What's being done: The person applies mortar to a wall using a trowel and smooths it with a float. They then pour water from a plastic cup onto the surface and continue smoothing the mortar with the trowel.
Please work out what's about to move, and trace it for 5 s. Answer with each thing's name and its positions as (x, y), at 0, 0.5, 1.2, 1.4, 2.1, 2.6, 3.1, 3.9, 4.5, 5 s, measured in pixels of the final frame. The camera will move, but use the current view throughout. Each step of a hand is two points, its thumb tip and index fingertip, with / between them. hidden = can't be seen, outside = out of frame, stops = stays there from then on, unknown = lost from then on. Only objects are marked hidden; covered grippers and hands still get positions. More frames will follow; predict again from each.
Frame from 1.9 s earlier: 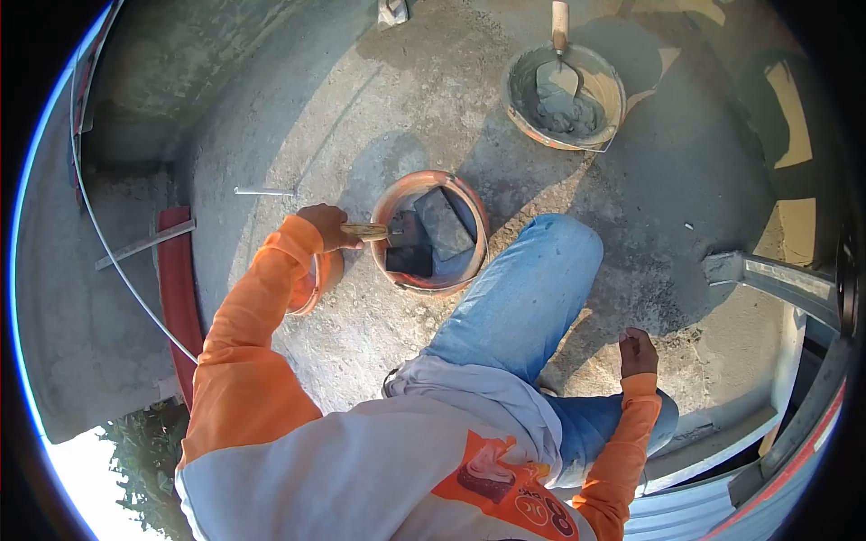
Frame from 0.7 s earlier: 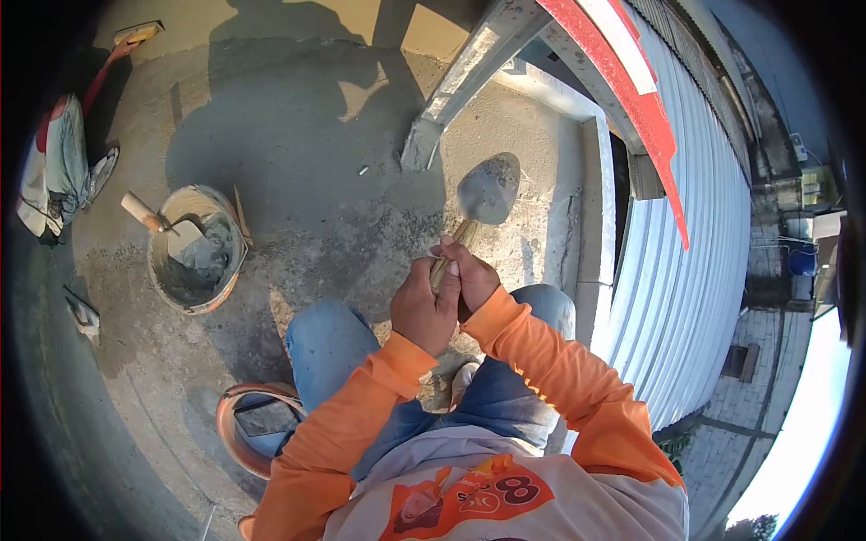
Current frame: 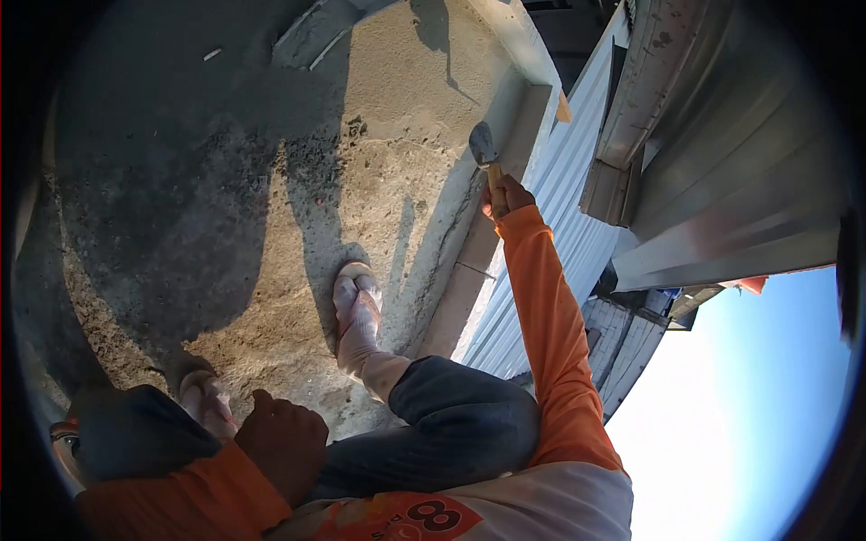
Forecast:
rounded trowel with wooden handle: (489, 161) (502, 101) (514, 88) (516, 89) (535, 105) (530, 98) (528, 96) (527, 97) (523, 79) (516, 92)
left hand: (309, 450)/(305, 427) (264, 408)/(238, 372) (302, 374)/(277, 341) (302, 374)/(278, 342) (305, 391)/(284, 348) (307, 385)/(283, 345) (291, 390)/(268, 348) (309, 408)/(274, 366) (310, 412)/(291, 372) (313, 429)/(280, 388)
right hand: (498, 177)/(489, 183) (508, 111)/(504, 111) (522, 98)/(517, 97) (524, 94)/(522, 94) (515, 113)/(528, 112) (527, 102)/(523, 108) (518, 100)/(517, 102) (508, 106)/(514, 106) (502, 105)/(522, 87) (489, 106)/(506, 100)

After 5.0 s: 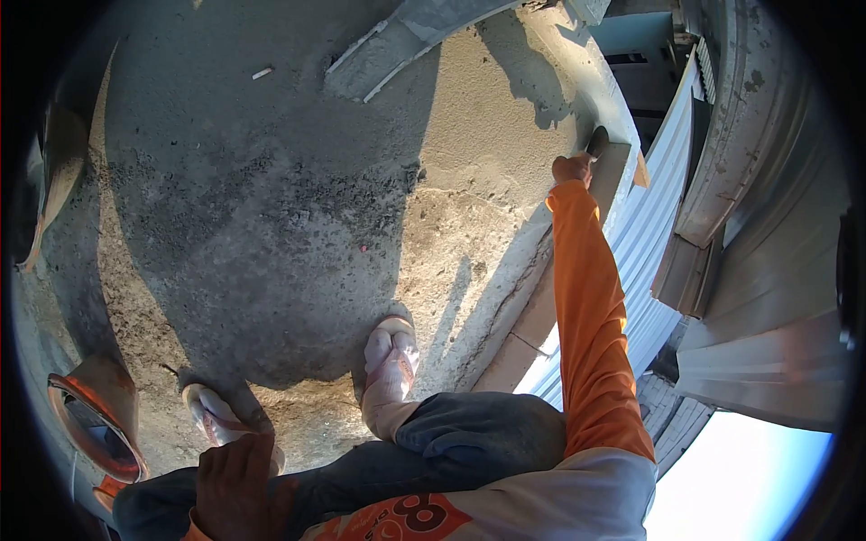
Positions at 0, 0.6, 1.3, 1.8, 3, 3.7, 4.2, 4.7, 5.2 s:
rounded trowel with wooden handle: (593, 149) (579, 146) (573, 137) (563, 116) (526, 63) (497, 127) (330, 174) (226, 313) (253, 344)
left hand: (291, 489)/(266, 442) (295, 493)/(273, 447) (308, 490)/(286, 445) (306, 487)/(285, 442) (327, 523)/(316, 483) (272, 523)/(248, 476) (293, 523)/(272, 479) (331, 517)/(322, 474) (327, 512)/(319, 469)
right hand: (564, 163)/(582, 158) (544, 163)/(570, 150) (569, 145)/(564, 145) (564, 117)/(555, 116) (508, 95)/(524, 94) (473, 167)/(470, 160) (318, 234)/(318, 223) (300, 354)/(296, 322) (317, 358)/(298, 326)

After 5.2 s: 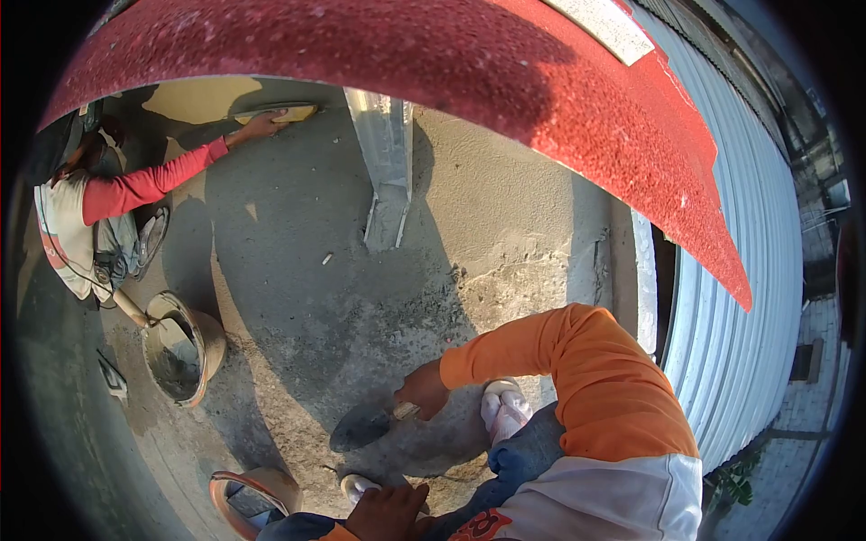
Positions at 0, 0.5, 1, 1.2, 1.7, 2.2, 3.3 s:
rounded trowel with wooden handle: (379, 419) (390, 409) (393, 402) (440, 277) (490, 122) (473, 128) (483, 135)
left hand: (431, 520)/(424, 486) (431, 521)/(425, 486) (428, 519)/(423, 485) (422, 517)/(417, 483) (420, 502)/(409, 469) (418, 502)/(405, 470) (411, 500)/(396, 469)
right hand: (425, 418)/(411, 403) (423, 412)/(420, 398) (422, 401)/(424, 388) (487, 289)/(486, 292) (493, 163)/(506, 150) (474, 155)/(491, 141) (485, 150)/(489, 126)

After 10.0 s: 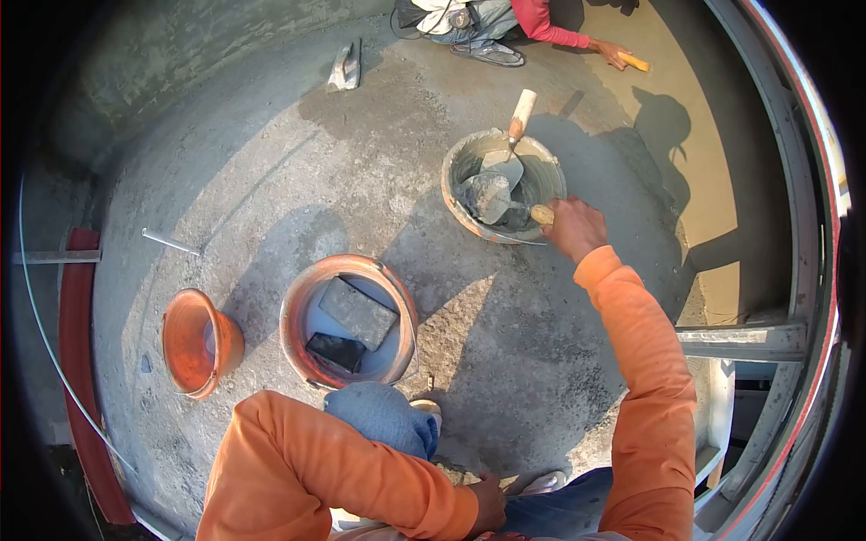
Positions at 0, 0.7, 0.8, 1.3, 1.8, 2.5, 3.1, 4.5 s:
rounded trowel with wooden handle: (506, 204) (510, 203) (512, 199) (524, 197) (530, 204) (674, 384) (714, 387) (714, 376)
left hand: (477, 519)/(482, 507) (482, 516)/(485, 505) (482, 515)/(486, 504) (485, 512)/(488, 501) (492, 511)/(495, 499) (525, 536)/(551, 510) (550, 510)/(565, 479) (554, 490)/(565, 462)
right hand: (549, 227)/(556, 215) (562, 192)/(558, 192) (562, 189)/(558, 189) (572, 198)/(568, 184) (578, 223)/(576, 204) (653, 421)/(665, 414) (702, 404)/(710, 408) (704, 390)/(709, 397)

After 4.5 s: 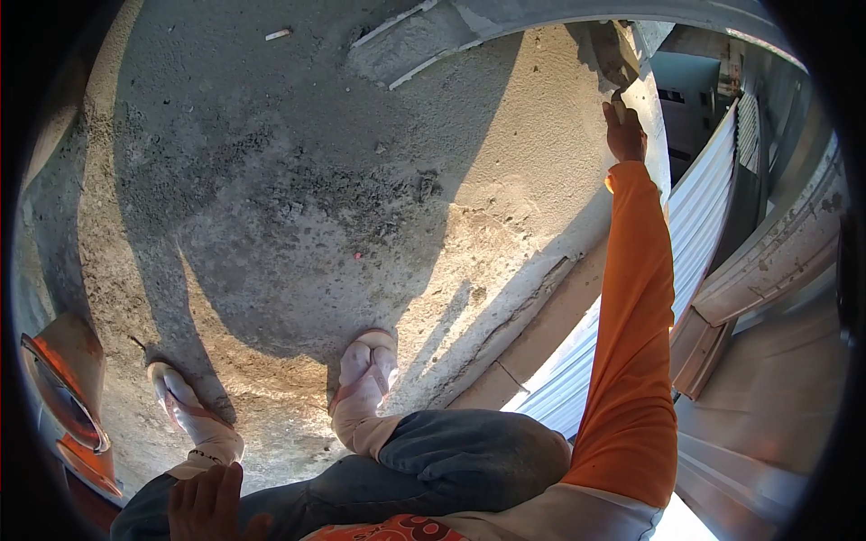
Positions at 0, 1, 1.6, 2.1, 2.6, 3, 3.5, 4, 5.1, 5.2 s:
rounded trowel with wooden handle: (617, 78) (620, 87) (620, 70) (640, 80) (636, 101) (637, 77) (640, 89) (452, 255) hidden hidden
left hand: (252, 517)/(235, 467) (246, 517)/(234, 465) (251, 516)/(237, 466) (251, 521)/(238, 473) (256, 518)/(236, 472) (256, 522)/(237, 475) (253, 533)/(240, 488) outside/(253, 528) outside/(197, 534) outside/(196, 533)
right hand: (605, 104)/(620, 116) (608, 116)/(622, 127) (615, 100)/(625, 106) (633, 111)/(639, 114) (637, 123)/(621, 124) (646, 90)/(622, 94) (657, 106)/(634, 115) (437, 321)/(451, 311) unknown

